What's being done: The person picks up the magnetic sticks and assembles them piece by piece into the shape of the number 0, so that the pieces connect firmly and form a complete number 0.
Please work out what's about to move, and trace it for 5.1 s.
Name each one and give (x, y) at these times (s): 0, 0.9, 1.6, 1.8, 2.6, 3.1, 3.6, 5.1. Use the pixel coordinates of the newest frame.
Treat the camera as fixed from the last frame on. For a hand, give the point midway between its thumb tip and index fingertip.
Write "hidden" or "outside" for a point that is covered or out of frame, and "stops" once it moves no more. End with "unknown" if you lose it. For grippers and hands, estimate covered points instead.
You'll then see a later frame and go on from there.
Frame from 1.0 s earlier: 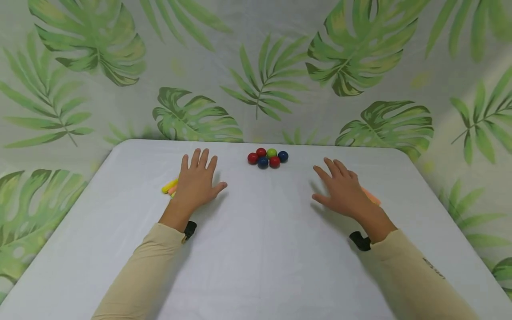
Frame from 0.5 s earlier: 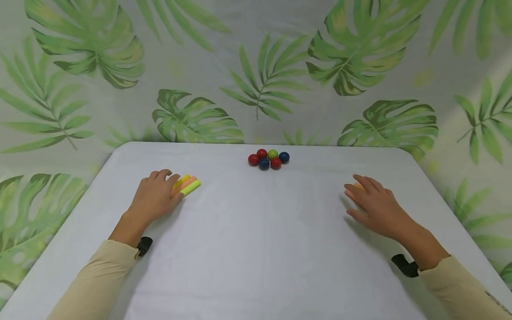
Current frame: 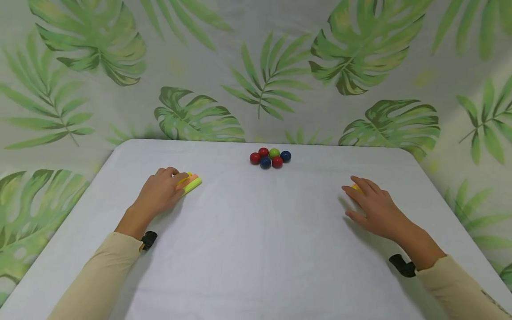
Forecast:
lime green magnetic stick: (192, 186) (204, 195) (242, 192) (256, 190) (273, 184) stops
blue magnetic ball: (286, 156) (286, 156) (286, 156) (286, 156) (286, 156) (286, 156) (286, 156) (304, 162)
left hand: (189, 182) (206, 196) (243, 191) (256, 189) (271, 183) stops
right hand: (346, 200) (340, 200) (335, 198) (335, 198) (323, 193) (312, 179) (293, 157) (306, 160)

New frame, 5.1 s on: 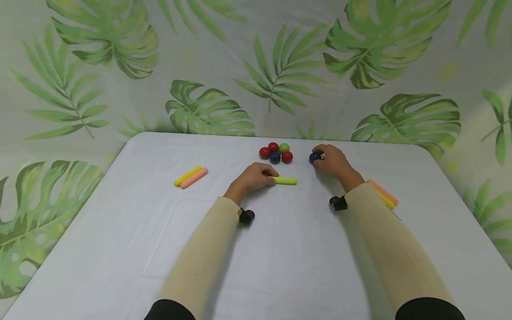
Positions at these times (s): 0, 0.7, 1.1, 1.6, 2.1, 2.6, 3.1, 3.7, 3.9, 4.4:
blue magnetic ball: (314, 158) (312, 165) (311, 173) (311, 173) (311, 174) (311, 175) (310, 175) (309, 176) stops
right hand: (316, 156) (313, 164) (312, 173) stops

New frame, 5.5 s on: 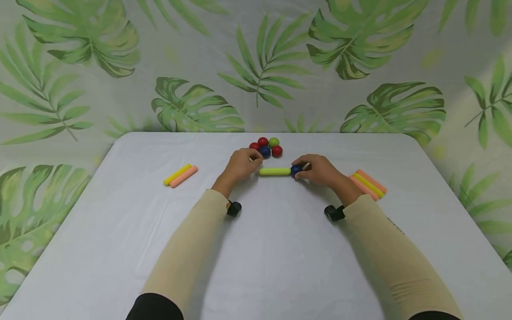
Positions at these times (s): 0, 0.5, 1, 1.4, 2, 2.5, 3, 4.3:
red magnetic ball: (254, 147) (254, 147) (250, 148) (244, 151) (238, 154) (235, 156) (239, 160) (255, 165)
left hand: (266, 161) (254, 151) (253, 147) (250, 150) (242, 153) (240, 154) (244, 159) (259, 164)

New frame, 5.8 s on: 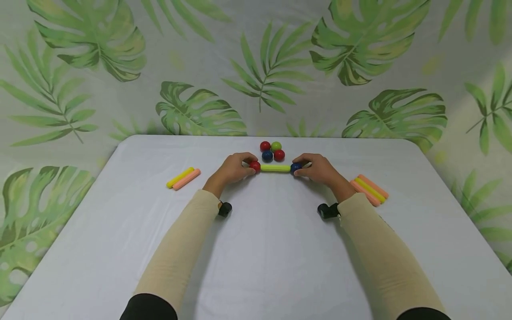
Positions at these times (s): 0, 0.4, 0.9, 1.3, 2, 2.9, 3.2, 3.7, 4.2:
peach magnetic stick: (186, 180) (186, 180) (186, 180) (190, 181) (195, 183) (205, 194) (208, 193) (223, 201) (233, 200)
left hand: (260, 166) (260, 166) (249, 161) (213, 162) (202, 180) (213, 190) (216, 189) (234, 192) (243, 189)

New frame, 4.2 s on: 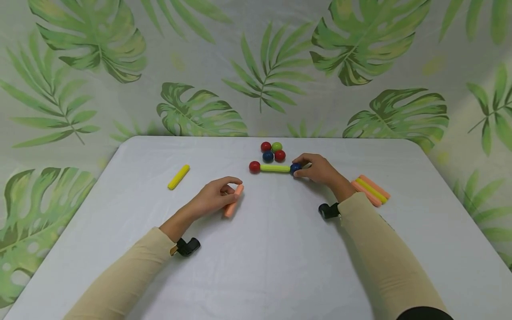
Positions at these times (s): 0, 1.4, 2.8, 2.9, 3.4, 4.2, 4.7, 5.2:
peach magnetic stick: (234, 201) (250, 188) (253, 187) stops
left hand: (244, 189) (256, 176) (257, 176) (257, 176) (248, 176) (253, 166) (258, 168) (259, 165)

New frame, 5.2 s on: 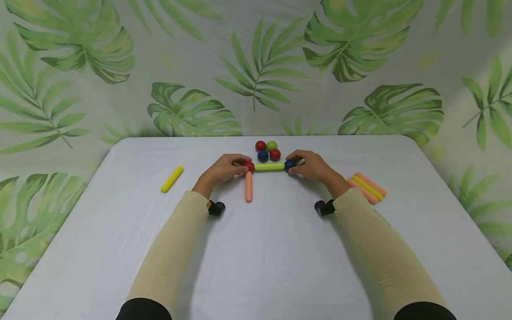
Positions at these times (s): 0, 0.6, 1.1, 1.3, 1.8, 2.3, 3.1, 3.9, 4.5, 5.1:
red magnetic ball: (275, 155) (275, 155) (276, 155) (277, 154) (280, 153) (267, 181) (247, 206) stops
right hand: (291, 165) (288, 153) (280, 153) (280, 152) (283, 152) (269, 181) (248, 204) stops

